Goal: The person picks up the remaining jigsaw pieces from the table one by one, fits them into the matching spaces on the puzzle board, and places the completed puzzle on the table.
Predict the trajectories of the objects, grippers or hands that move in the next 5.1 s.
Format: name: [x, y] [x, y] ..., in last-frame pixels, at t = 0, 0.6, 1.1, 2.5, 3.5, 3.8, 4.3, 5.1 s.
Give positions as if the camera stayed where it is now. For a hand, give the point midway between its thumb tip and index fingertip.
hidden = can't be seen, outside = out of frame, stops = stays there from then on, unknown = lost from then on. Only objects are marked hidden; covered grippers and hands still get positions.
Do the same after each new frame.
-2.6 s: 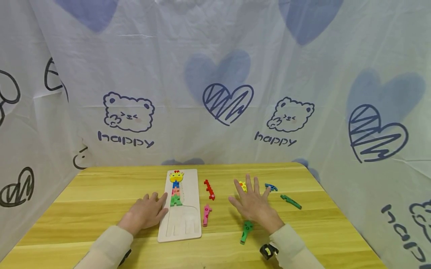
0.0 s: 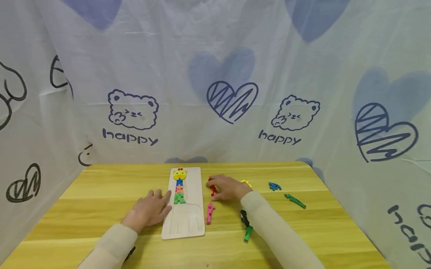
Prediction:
long red puzzle piece: [213, 188] [213, 188] [213, 188] [189, 190] [187, 190] stops
right hand: [207, 189] [208, 188] [208, 188] [185, 190] [183, 191] stops

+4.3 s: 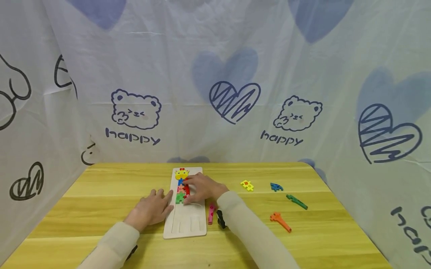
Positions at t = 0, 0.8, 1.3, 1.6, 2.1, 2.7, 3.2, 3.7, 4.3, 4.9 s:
right hand: [183, 190] [183, 189] [184, 190] [183, 190] [182, 189] [183, 189] [182, 189] [183, 190] [184, 189] [193, 189]

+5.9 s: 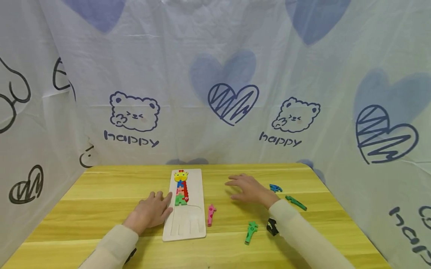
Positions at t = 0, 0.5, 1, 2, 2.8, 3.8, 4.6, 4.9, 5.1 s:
yellow puzzle piece with orange spot: [246, 187] [246, 187] [246, 187] [230, 188] [211, 191] [197, 197] [187, 203] [184, 205] [182, 207]
right hand: [226, 188] [240, 186] [241, 186] [227, 186] [210, 190] [197, 196] [187, 201] [184, 203] [182, 204]

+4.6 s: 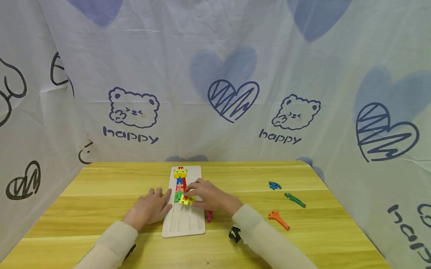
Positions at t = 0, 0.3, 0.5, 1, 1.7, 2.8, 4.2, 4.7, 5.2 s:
right hand: [186, 198] [183, 200] [182, 201] [180, 202] [181, 203] [218, 186] [259, 180] [266, 180] [267, 182]

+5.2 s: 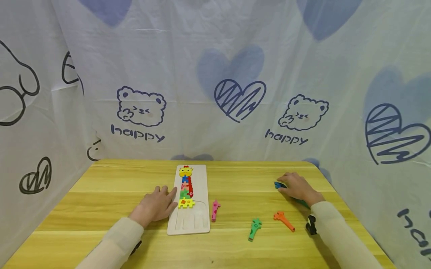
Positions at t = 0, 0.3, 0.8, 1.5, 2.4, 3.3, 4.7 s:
curved blue puzzle piece: [280, 185] [280, 184] [274, 182] [248, 186] [232, 190] [213, 195] [198, 203]
right hand: [272, 182] [272, 183] [266, 180] [241, 184] [227, 188] [209, 194] [195, 200]

